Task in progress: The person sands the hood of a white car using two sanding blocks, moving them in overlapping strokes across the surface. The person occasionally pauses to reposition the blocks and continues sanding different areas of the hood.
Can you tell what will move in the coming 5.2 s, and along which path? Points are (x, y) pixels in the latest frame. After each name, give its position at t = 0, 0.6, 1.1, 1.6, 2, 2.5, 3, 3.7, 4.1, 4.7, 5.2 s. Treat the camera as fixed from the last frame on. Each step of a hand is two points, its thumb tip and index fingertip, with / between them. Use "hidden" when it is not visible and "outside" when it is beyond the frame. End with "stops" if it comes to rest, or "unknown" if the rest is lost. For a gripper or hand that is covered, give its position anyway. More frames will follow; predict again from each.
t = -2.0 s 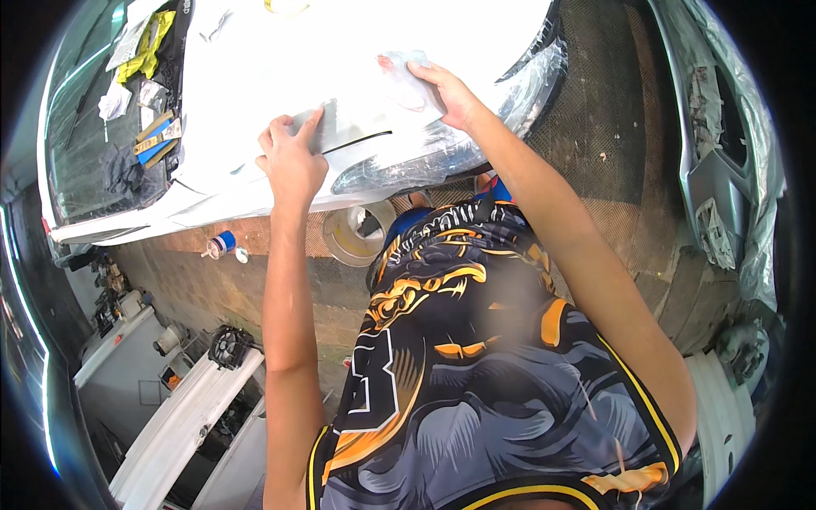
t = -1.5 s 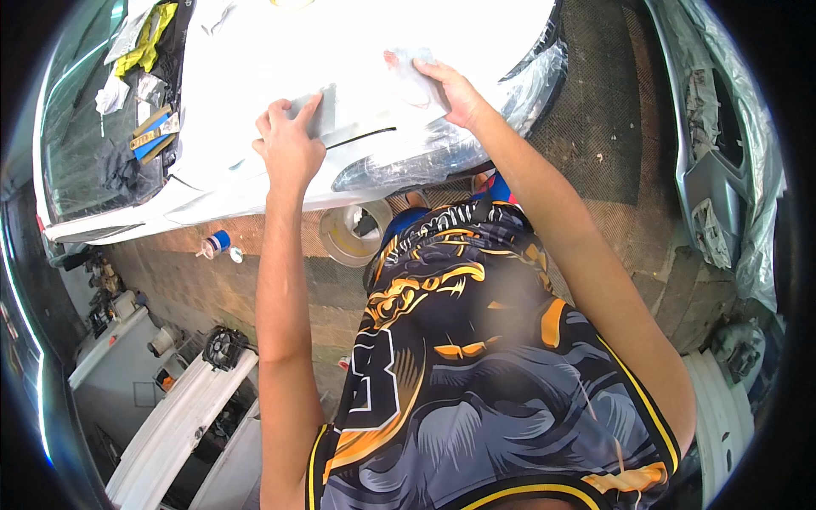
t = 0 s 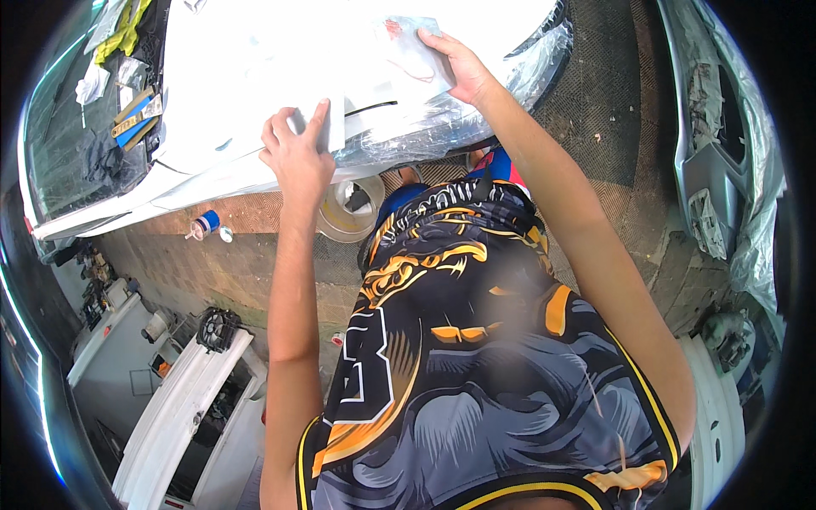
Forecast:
flat metal putty spreader: (318, 127) (295, 120) (284, 96) (303, 136) (293, 167) (326, 155) (303, 89) (309, 164) (333, 192) (351, 136) (320, 175)
metal spreader with pink filler: (420, 56) (420, 53) (420, 55) (422, 55) (414, 74) (424, 108) (451, 97) (443, 94) (378, 134) (380, 105) (356, 90)
left hand: (312, 155)/(327, 105) (291, 153)/(301, 99) (279, 128)/(290, 80) (297, 162)/(310, 114) (310, 197)/(301, 143) (319, 182)/(336, 130) (298, 120)/(310, 72) (320, 195)/(322, 142) (329, 220)/(343, 169) (335, 167)/(365, 117) (345, 212)/(327, 167)
right hand: (419, 32)/(402, 33) (422, 28)/(402, 31) (418, 30)/(402, 30) (423, 30)/(405, 32) (412, 47)/(393, 50) (424, 79)/(400, 79) (460, 67)/(436, 69) (445, 68)/(422, 72) (377, 102)/(357, 105) (395, 60)/(369, 72) (345, 54)/(332, 58)

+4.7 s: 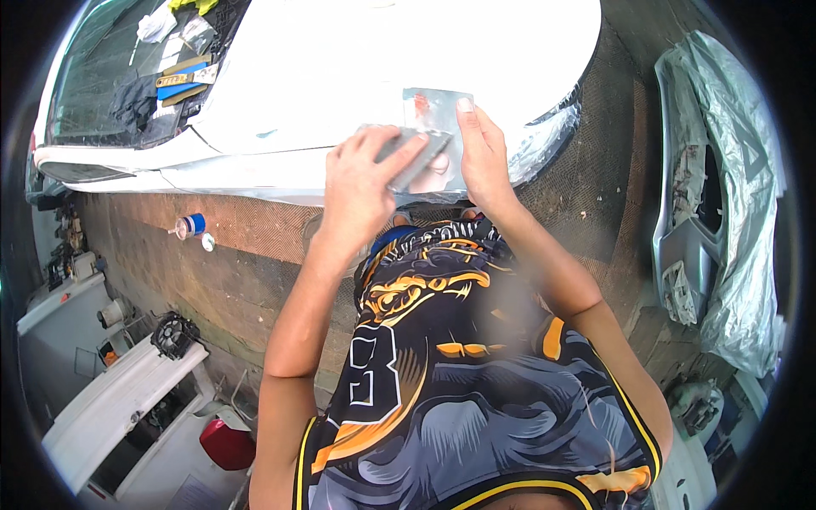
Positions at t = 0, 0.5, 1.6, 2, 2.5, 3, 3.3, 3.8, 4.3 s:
flat metal putty spreader: (405, 157) (379, 178) (261, 220) (250, 210) (286, 179) (283, 146) (289, 169) (291, 145) (292, 182)
metal spreader with pink filler: (436, 138) (418, 120) (468, 95) (512, 119) (497, 116) stops
left hand: (380, 181)/(424, 143) (385, 220)/(397, 168) (255, 234)/(263, 195) (222, 231)/(245, 183) (282, 207)/(296, 156) (273, 175)/(294, 126) (289, 192)/(300, 146) (281, 175)/(298, 128) (287, 206)/(300, 159)
right hand: (462, 103)/(433, 108) (421, 86)/(403, 87) (468, 75)/(449, 76) (512, 89)/(494, 89) (500, 88)/(485, 105) (495, 86)/(475, 97) (497, 85)/(481, 100) (494, 83)/(480, 105) (497, 83)/(479, 95)

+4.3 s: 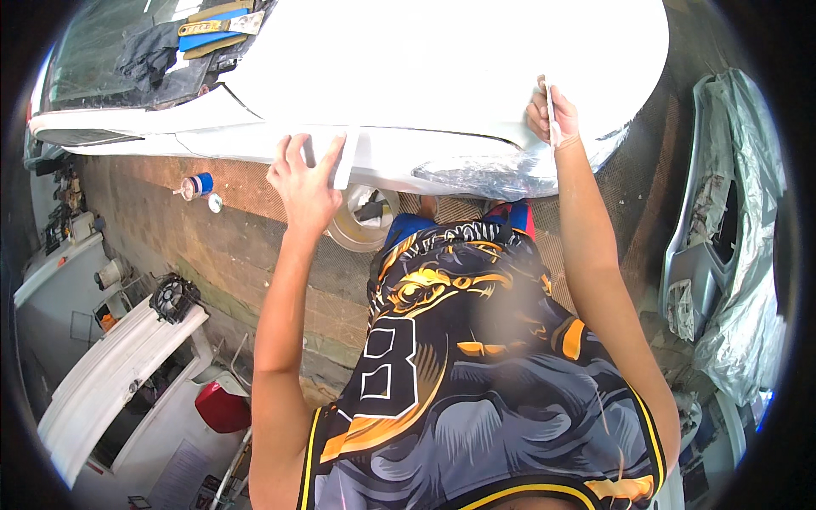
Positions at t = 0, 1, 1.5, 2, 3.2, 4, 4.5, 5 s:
flat metal putty spreader: (329, 156) (326, 136) (329, 122) (324, 157) (358, 188) (456, 178) (427, 165) (279, 111)
metal spreader with pink filler: (551, 116) (547, 114) (544, 114) (547, 111) (437, 153) (467, 117) (470, 95) (554, 115)
left hand: (320, 181)/(341, 132) (316, 164)/(339, 111) (319, 151)/(342, 102) (321, 181)/(336, 136) (361, 219)/(390, 199) (454, 210)/(479, 163) (408, 193)/(459, 152) (264, 148)/(294, 90)
right hand: (558, 84)/(540, 92) (555, 83)/(536, 91) (550, 81)/(531, 89) (553, 81)/(532, 76) (460, 119)/(444, 111) (473, 94)/(449, 95) (468, 64)/(453, 52) (562, 92)/(546, 83)

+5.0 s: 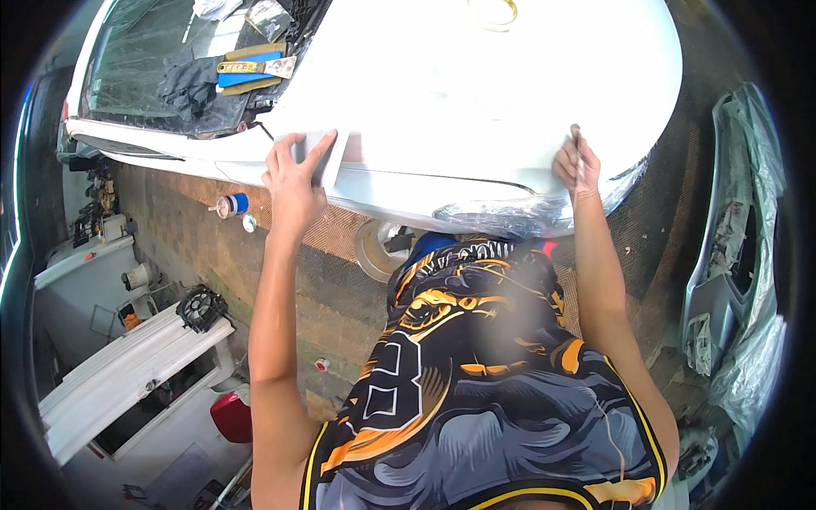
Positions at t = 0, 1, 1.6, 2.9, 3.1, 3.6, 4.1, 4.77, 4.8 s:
flat metal putty spreader: (320, 156) (313, 143) (312, 143) (371, 204) (396, 217) (344, 152) (338, 138) (338, 177) (338, 177)
metal spreader with pink filler: (579, 163) (583, 168) (586, 169) (443, 172) (454, 157) (552, 147) (568, 163) (573, 169) (573, 169)
left hand: (305, 190)/(334, 137) (292, 176)/(323, 125) (291, 175)/(324, 125) (363, 230)/(392, 195) (376, 241)/(413, 210) (324, 181)/(354, 138) (316, 167)/(345, 123) (319, 197)/(346, 156) (316, 201)/(344, 159)
right hand: (587, 139)/(572, 131) (588, 145)/(574, 136) (588, 146)/(578, 141) (446, 140)/(433, 137) (451, 129)/(441, 119) (560, 121)/(541, 113) (576, 135)/(557, 139) stops

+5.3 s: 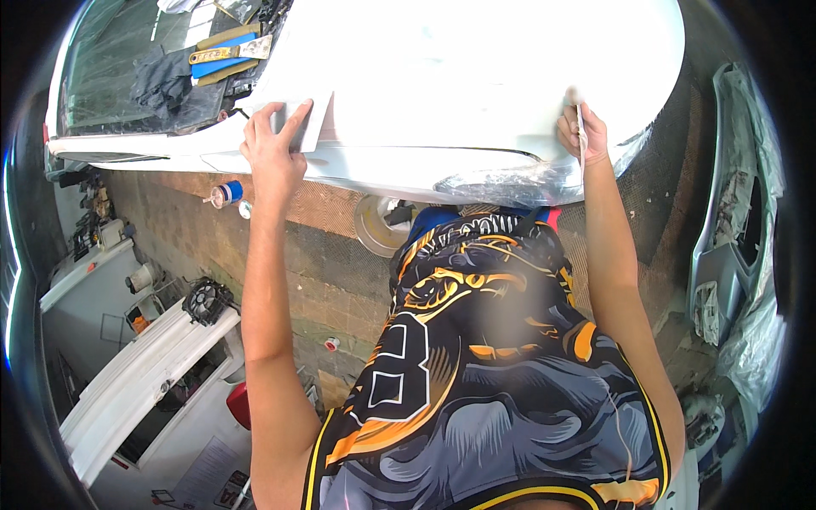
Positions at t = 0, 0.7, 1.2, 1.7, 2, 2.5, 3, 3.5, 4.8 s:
flat metal putty spreader: (303, 121) (314, 168) (385, 193) (389, 174) (349, 116) (347, 115) (368, 125) (373, 119) (339, 121)
metal spreader with pink filler: (581, 133) (576, 123) (466, 150) (548, 101) (586, 123) (586, 130) (583, 126) stops
left hand: (283, 156)/(309, 104) (300, 198)/(316, 149) (367, 222)/(402, 182) (359, 202)/(403, 157) (326, 154)/(357, 100) (325, 147)/(356, 96) (347, 159)/(377, 109) (358, 150)/(383, 102) (323, 157)/(354, 102)
right hand: (587, 102)/(568, 101) (579, 97)/(553, 87) (468, 117)/(448, 112) (545, 84)/(530, 70) (594, 96)/(574, 98) (594, 100)/(574, 103) (591, 100)/(570, 104) (594, 99)/(573, 105) (587, 99)/(565, 96)

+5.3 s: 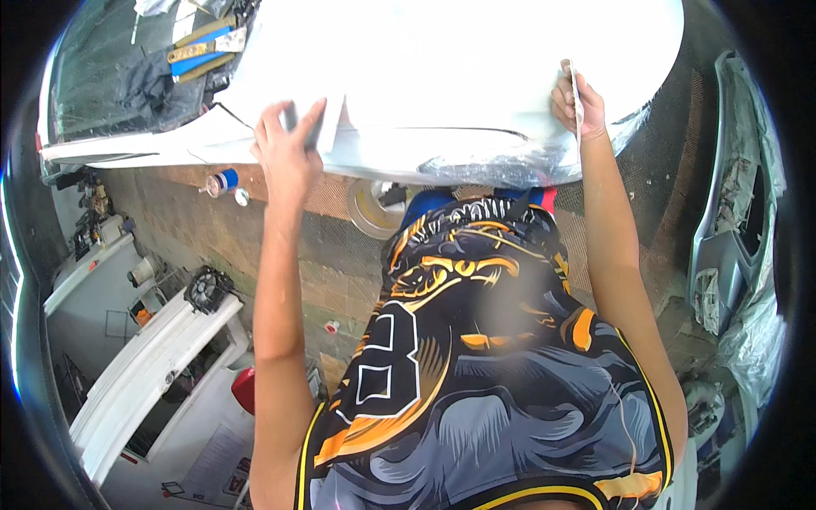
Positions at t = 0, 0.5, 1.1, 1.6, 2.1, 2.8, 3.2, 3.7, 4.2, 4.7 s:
flat metal putty spreader: (315, 124) (281, 115) (338, 176) (337, 201) (368, 181) (273, 120) (271, 116) (276, 114) (309, 157) (278, 111)
metal spreader with pink filler: (576, 103) (577, 104) (452, 110) (413, 101) (410, 97) (538, 11) stops
left hand: (298, 153)/(321, 105) (264, 149)/(286, 95) (342, 205)/(344, 154) (342, 220)/(345, 185) (355, 204)/(378, 169) (262, 149)/(264, 100) (258, 148)/(261, 98) (262, 142)/(266, 94) (299, 176)/(292, 136) (258, 142)/(270, 93)
right hand: (582, 70)/(563, 79) (582, 74)/(560, 67) (461, 81)/(438, 77) (395, 70)/(386, 72) (392, 55)/(382, 46) outside outside stops

